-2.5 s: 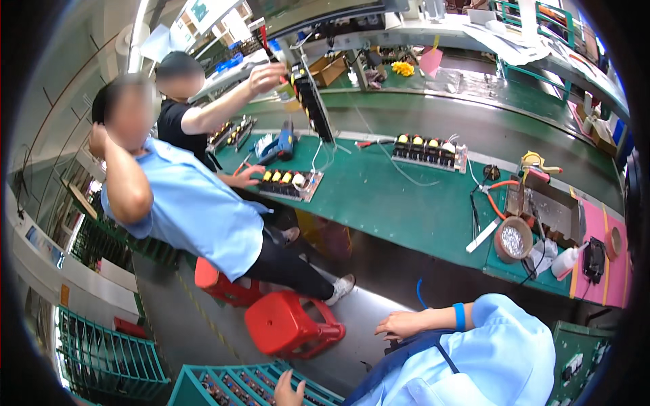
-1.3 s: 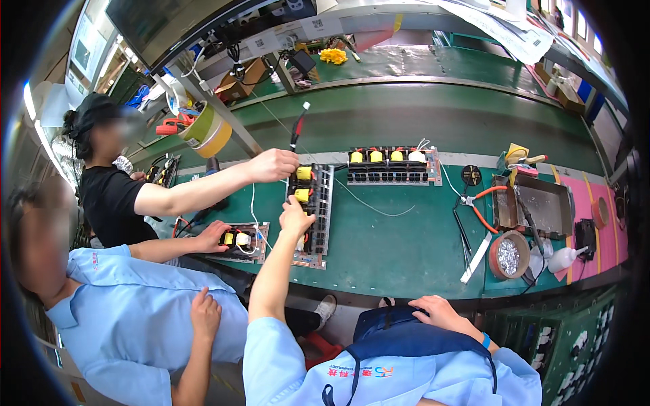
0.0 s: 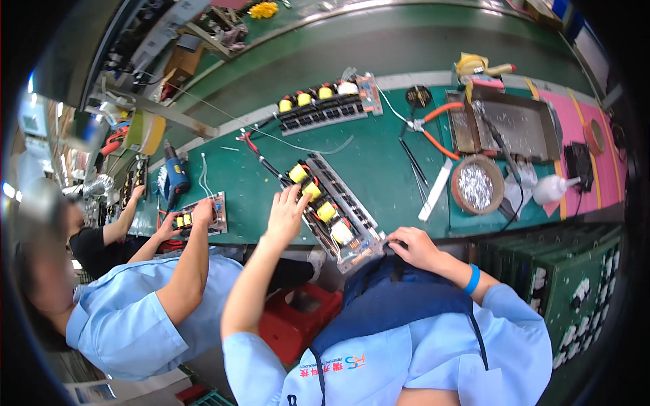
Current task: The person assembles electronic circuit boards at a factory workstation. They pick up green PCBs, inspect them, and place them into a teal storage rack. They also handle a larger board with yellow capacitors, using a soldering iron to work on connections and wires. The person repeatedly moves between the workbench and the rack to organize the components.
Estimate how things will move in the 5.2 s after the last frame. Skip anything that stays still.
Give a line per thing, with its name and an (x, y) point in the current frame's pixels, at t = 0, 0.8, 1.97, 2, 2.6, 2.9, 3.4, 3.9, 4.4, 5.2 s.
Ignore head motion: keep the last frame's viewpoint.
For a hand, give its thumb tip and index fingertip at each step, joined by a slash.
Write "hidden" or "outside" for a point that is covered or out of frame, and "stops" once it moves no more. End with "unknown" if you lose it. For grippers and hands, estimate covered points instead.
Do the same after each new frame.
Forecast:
green circuit board with yellow transformers: (333, 211) (323, 211) (303, 205) (302, 206) (293, 208) (290, 204) (297, 194) (311, 183) (312, 184) (306, 180)
soldering iron with dark handle: (497, 137) (497, 137) (497, 137) (497, 137) (497, 137) (497, 137) (497, 137) (497, 137) (512, 148) (345, 240)
left hand: (299, 211)/(309, 193) (309, 213)/(325, 193) (301, 198)/(301, 188) (289, 202)/(290, 196) (300, 242)/(292, 216) (297, 237)/(293, 207) (295, 231)/(294, 198) (290, 223)/(291, 195) (289, 230)/(291, 202) (284, 204)/(293, 185)
right hand: (392, 245)/(392, 242) (364, 262)/(364, 257) (353, 201)/(356, 197) (353, 201)/(355, 197) (358, 197)/(359, 194) (354, 188)/(356, 187) (370, 138)/(372, 143) (472, 156)/(471, 148) (537, 162)/(525, 157) (345, 245)/(338, 235)

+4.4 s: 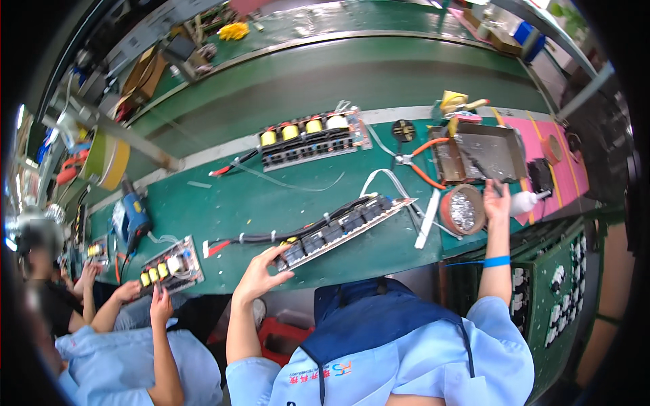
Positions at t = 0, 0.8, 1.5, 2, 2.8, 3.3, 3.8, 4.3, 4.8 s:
green circuit board with yellow transformers: (337, 228) (332, 217) (333, 216) (333, 217) (336, 227) (350, 249) (349, 255) stops
soldering iron with dark handle: (483, 173) (370, 282) (345, 273) (350, 276) (493, 179) (483, 176) stops
left hand: (292, 276)/(290, 245) (282, 248)/(288, 226) (283, 248)/(287, 227) (283, 248)/(287, 226) (287, 267)/(288, 241) (308, 300)/(309, 277) (321, 306)/(320, 293) (315, 300)/(306, 269) (315, 302)/(302, 262)
right hand: (506, 182)/(495, 179) (365, 285)/(361, 277) (336, 274)/(329, 268) (342, 280)/(335, 274) (512, 183)/(504, 179) (418, 232)/(420, 204) (401, 246)/(400, 221) (425, 252)/(422, 247) (449, 238)/(437, 237)

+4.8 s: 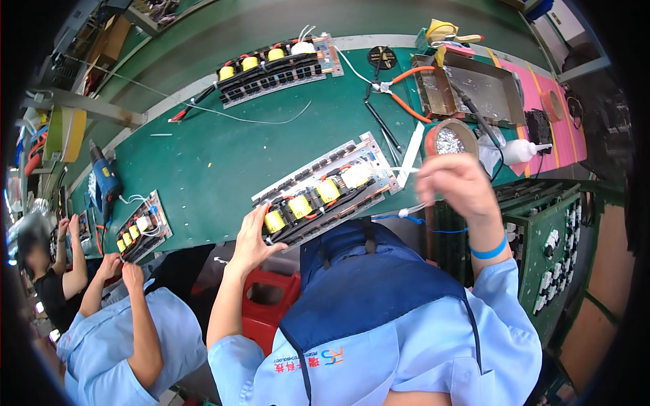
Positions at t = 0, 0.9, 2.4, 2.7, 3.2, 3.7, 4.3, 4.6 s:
green circuit board with yellow transformers: (323, 195) (318, 193) (298, 162) (294, 154) (292, 146) (295, 165) (317, 178) (326, 179)
left hand: (284, 249)/(266, 204) (277, 237)/(269, 212) (249, 201)/(247, 203) (237, 199)/(241, 190) (233, 185)/(232, 176) (225, 177)/(237, 173) (236, 191)/(252, 187) (244, 191)/(260, 189)
right hand: (433, 175)/(418, 173) (372, 191)/(363, 185) (357, 90)/(343, 119) (354, 84)/(330, 99) (352, 91)/(333, 100) (367, 131)/(338, 139) (398, 139)/(356, 144) (407, 144)/(368, 145)

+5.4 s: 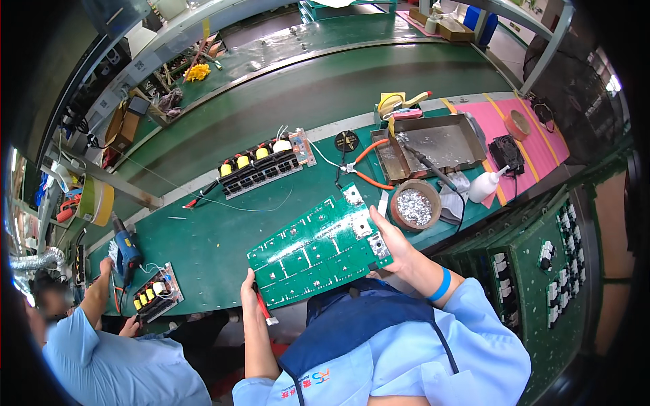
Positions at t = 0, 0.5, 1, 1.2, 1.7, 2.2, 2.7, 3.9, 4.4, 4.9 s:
green circuit board with yellow transformers: (318, 249) (323, 249) (329, 248) (330, 247) (331, 245) (330, 242) (323, 240) (317, 252) (300, 268) (286, 275)
left hand: (250, 268)/(262, 265) (241, 275)/(254, 269) (248, 276)/(260, 268) (252, 273)/(264, 265) (258, 273)/(267, 265) (263, 274)/(273, 268) (263, 269)/(274, 264) (265, 289)/(269, 277) (254, 299)/(257, 292) (250, 304)/(256, 299)
right hand: (372, 208)/(348, 214) (389, 197)/(368, 202) (395, 197)/(372, 201) (391, 200)/(368, 204) (392, 191)/(374, 196) (391, 186)/(375, 188) (388, 182)/(372, 187) (381, 187)/(365, 189) (343, 216)/(341, 221) (291, 317)/(275, 293)

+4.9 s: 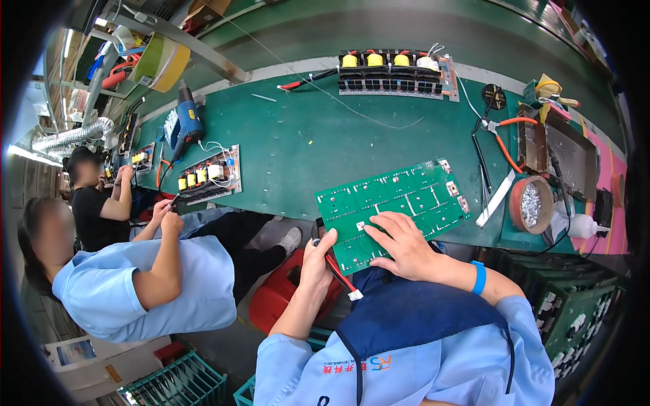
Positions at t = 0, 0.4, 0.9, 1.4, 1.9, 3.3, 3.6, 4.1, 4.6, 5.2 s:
green circuit board with yellow transformers: (391, 213) (390, 213) (394, 213) (394, 215) (388, 210) (406, 233) (411, 258) (382, 298) (340, 388) outside
left hand: (333, 229)/(340, 225) (336, 233)/(340, 224) (345, 236)/(341, 219) (344, 234)/(339, 217) (332, 227)/(333, 215) (332, 268)/(342, 256) (343, 303)/(344, 281) (335, 340)/(334, 324) outside/(316, 402) outside
right hand: (374, 264)/(371, 230) (376, 264)/(372, 233) (357, 258)/(349, 223) (467, 180)/(468, 176) (459, 177)/(454, 180) (474, 164)/(466, 171) (492, 158)/(480, 163) (430, 195)/(425, 207) (314, 321)/(319, 325) outside

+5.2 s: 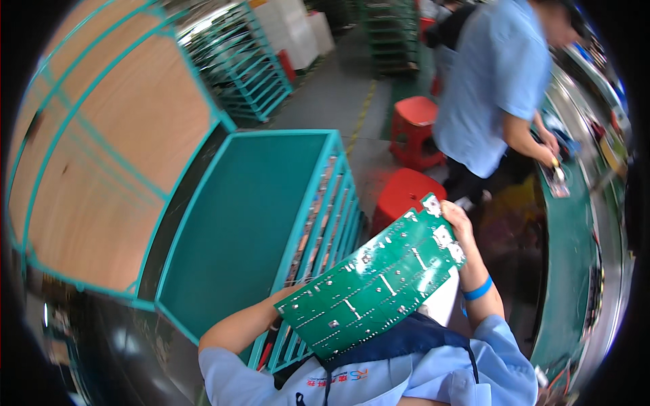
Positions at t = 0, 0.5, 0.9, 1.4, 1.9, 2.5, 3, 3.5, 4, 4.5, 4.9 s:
green circuit board with yellow transformers: (372, 280) (295, 277) (235, 272) (191, 261) (185, 270) hidden hidden hidden hidden hidden hidden
green circuit board with yellow transformers: (594, 296) (594, 296) (594, 296) (594, 296) (594, 296) (594, 296) (594, 296) (591, 295) (598, 294) hidden (591, 309)
left hand: (324, 271)/(347, 272) (270, 318)/(288, 292) (218, 294)/(204, 269) (185, 281)/(172, 268) (179, 293)/(165, 281) (198, 215)/(193, 208) (285, 181)/(281, 175) (477, 261)/(477, 253) (498, 260)/(499, 254) (567, 266)/(569, 266) (584, 265)/(591, 261)
right hand: (443, 206)/(444, 219) (369, 173)/(363, 181) (317, 205)/(313, 204) (400, 258)/(403, 259) (412, 270)/(412, 271) (442, 300)/(447, 295) (562, 308)/(562, 307) (585, 311)/(598, 304) (595, 302)/(606, 294) unknown

